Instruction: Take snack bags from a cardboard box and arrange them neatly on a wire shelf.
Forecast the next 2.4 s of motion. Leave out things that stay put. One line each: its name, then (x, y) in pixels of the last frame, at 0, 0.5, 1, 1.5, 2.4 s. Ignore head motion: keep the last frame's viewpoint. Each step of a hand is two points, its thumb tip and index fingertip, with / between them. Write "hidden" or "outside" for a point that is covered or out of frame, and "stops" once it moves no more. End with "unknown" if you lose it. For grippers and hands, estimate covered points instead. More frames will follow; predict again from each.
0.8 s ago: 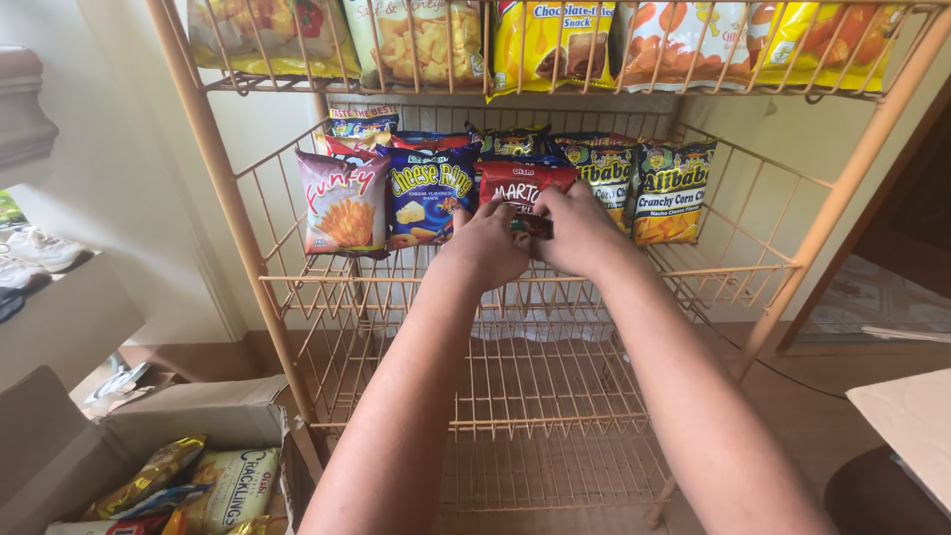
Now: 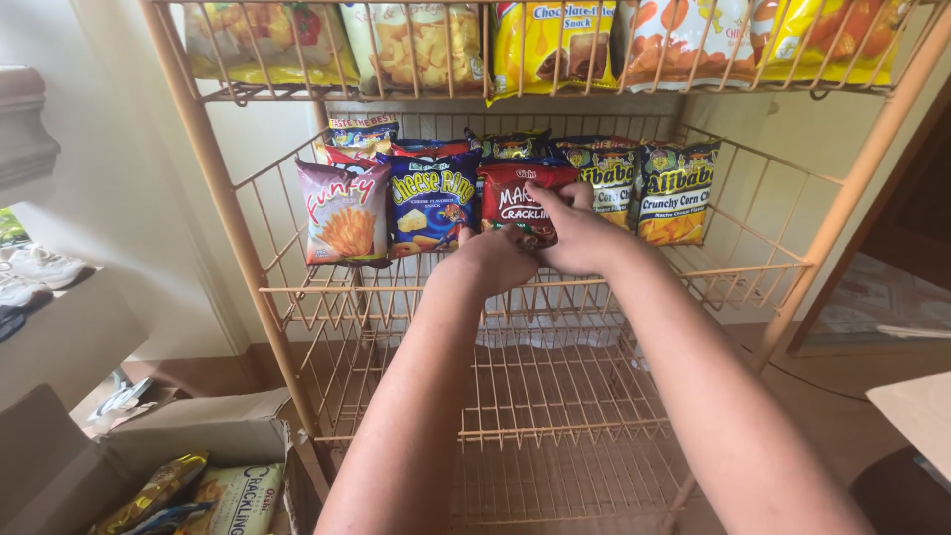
red Marty's Cracklin snack bag: (528, 207) (533, 207) (495, 205) hidden hidden
left hand: (524, 260)/(520, 238) (527, 247)/(525, 244) (438, 265)/(437, 245) outside outside
right hand: (528, 252)/(536, 185) (534, 257)/(539, 171) (500, 196)/(500, 184) (174, 506)/(176, 505) outside

